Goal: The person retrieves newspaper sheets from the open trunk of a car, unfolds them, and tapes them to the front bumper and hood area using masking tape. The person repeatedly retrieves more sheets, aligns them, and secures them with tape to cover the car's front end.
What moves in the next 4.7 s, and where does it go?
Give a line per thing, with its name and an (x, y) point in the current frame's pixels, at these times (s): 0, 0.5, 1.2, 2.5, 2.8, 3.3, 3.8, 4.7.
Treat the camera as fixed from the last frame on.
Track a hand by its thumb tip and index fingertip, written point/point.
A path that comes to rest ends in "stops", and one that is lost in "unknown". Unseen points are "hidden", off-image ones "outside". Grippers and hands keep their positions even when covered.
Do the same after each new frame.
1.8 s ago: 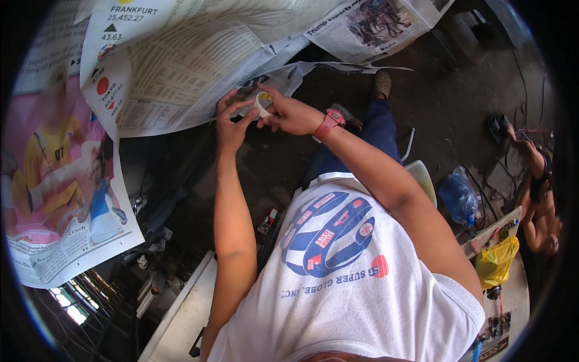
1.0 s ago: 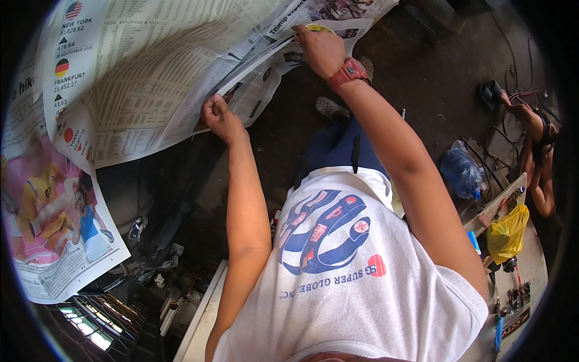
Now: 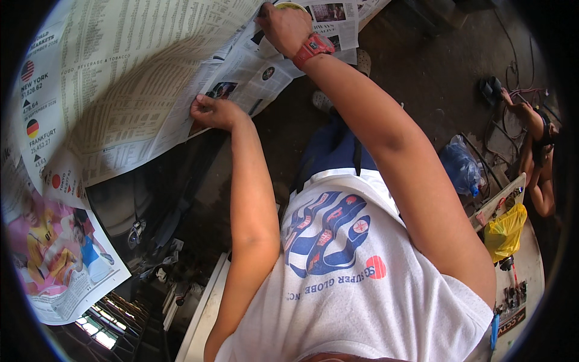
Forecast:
masking tape roll: (291, 11) (288, 9) (323, 14) outside outside outside outside (282, 142)
left hand: (200, 94)/(201, 99) (216, 68)/(226, 69) (253, 35)/(250, 27) (257, 38)/(248, 25) (255, 38)/(246, 25) (254, 37)/(246, 25) (207, 107)/(202, 98) (251, 136)/(254, 139)
right hand: (257, 21)/(266, 16) (252, 20)/(264, 13) (305, 38)/(300, 18) outside outside outside outside (273, 145)/(272, 137)

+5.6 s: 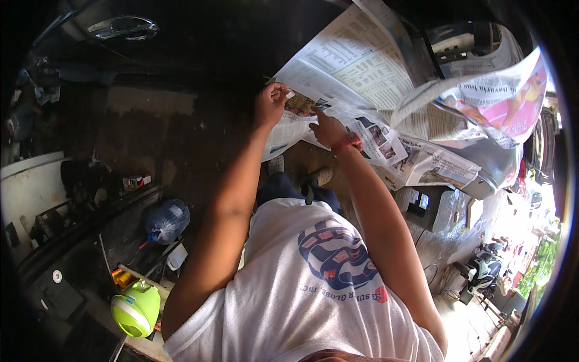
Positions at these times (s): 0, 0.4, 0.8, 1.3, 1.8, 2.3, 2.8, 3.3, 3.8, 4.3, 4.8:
masking tape roll: (321, 119) (322, 100) (331, 111) (351, 185) (319, 160) (327, 174) (326, 249) (314, 263) (329, 246) (358, 199) (398, 215)
left hand: (290, 94)/(285, 88) (284, 85)/(271, 80) (282, 79)/(269, 75) (262, 73)/(240, 73) (312, 153)/(309, 152) (250, 121)/(245, 120) (245, 107)/(232, 104) (253, 85)/(239, 86) (255, 91)/(238, 93) (356, 189)/(353, 186) (384, 141)/(380, 135)
right hand: (311, 126)/(315, 108) (309, 113)/(316, 94) (310, 123)/(317, 103) (341, 186)/(353, 168) (314, 169)/(321, 149) (312, 178)/(314, 175) (326, 244)/(327, 246) (314, 259)/(315, 261) (329, 244)/(331, 242) (354, 202)/(365, 188) (390, 216)/(393, 215)

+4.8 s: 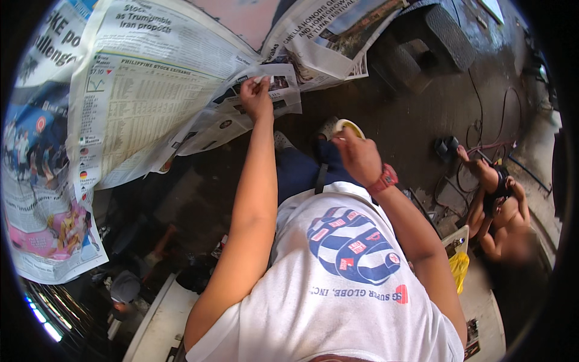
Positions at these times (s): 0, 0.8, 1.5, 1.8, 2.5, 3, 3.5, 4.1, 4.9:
masking tape roll: (348, 131) (408, 163) (407, 154) (380, 134) (316, 135) (306, 118) (307, 98) (294, 80) (359, 136)
left hand: (264, 77)/(256, 77) (272, 64)/(260, 70) (285, 59)/(265, 59) (285, 70)/(264, 71) (247, 104)/(243, 106) (285, 118)/(288, 109) (285, 75)/(285, 71) (277, 65)/(275, 59) (267, 67)/(259, 64)
right hand: (338, 143)/(340, 139) (405, 158)/(406, 157) (403, 150)/(405, 149) (378, 137)/(381, 113) (298, 147)/(298, 143) (286, 116)/(282, 112) (290, 87)/(288, 91) (278, 67)/(278, 71) (344, 123)/(345, 127)

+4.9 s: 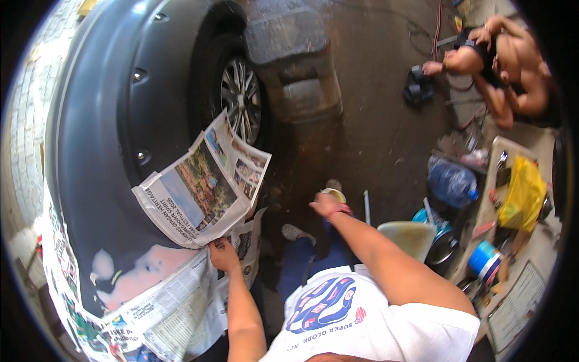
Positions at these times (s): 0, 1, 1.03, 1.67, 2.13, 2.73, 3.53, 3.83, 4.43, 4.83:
masking tape roll: (333, 197) (462, 59) (464, 62) outside outside outside outside outside outside hidden
left hand: (222, 238)/(217, 240) (358, 32)/(350, 31) (358, 22)/(350, 21) (297, 7)/(296, 15) outside outside outside outside outside outside
right hand: (311, 205)/(318, 202) (446, 65)/(445, 65) (449, 66)/(449, 66) outside outside outside outside outside outside outside

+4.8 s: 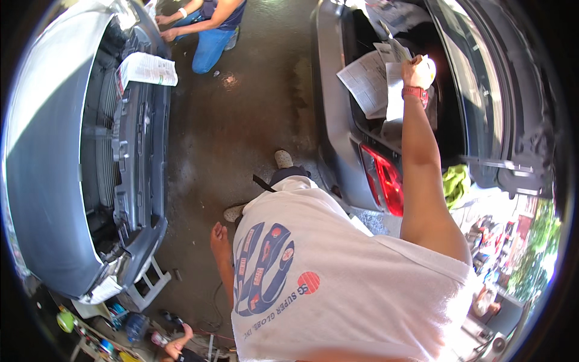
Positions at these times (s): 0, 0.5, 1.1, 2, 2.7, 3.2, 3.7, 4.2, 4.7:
masking tape roll: (425, 67) (422, 77) (434, 96) (512, 92) outside (62, 324) outside (118, 349) (116, 356)
newspaper sheet with blue photo: (395, 68) (394, 75) (393, 89) (458, 76) outside (60, 275) (147, 353) (142, 361) outside
left hand: (223, 227)/(217, 222) (344, 112)/(337, 99) (397, 89)/(391, 86) (383, 139)/(372, 134) (341, 148)/(299, 91) (165, 236)/(133, 247) outside (147, 351)/(145, 353) (188, 353)/(186, 353)
right hand: (408, 61)/(411, 61) (406, 68)/(407, 71) (407, 93)/(421, 85) (498, 92)/(503, 87) outside unknown

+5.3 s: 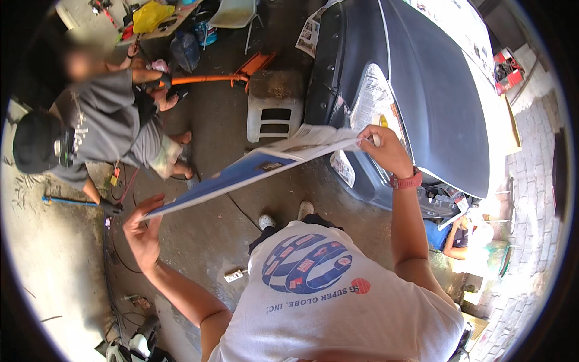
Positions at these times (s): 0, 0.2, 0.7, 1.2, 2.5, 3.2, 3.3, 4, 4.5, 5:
masking tape roll: (381, 126) (379, 110) (312, 141) (299, 151) (344, 116) (315, 102) (315, 101) (303, 86) (283, 86) (252, 63)
newspaper sheet with blue photo: (267, 161) (246, 146) (278, 173) (274, 150) (276, 89) (263, 77) (260, 77) (275, 90) (229, 119) (221, 90)
left hand: (158, 207)/(159, 200) (152, 140)/(147, 126) (298, 137)/(297, 127) (272, 141)/(271, 133) (262, 42)/(255, 50) (246, 12)/(238, 23) (235, 14)/(227, 24) (264, 107)/(261, 104) (182, 125)/(176, 117) (218, 81)/(221, 76)
right hand: (359, 139)/(361, 138) (357, 118)/(359, 113) (308, 156)/(311, 128) (302, 151)/(305, 152) (340, 119)/(343, 103) (311, 96)/(306, 99) (310, 95)/(308, 100) (295, 102)/(291, 98) (267, 96)/(271, 95) (250, 74)/(241, 64)

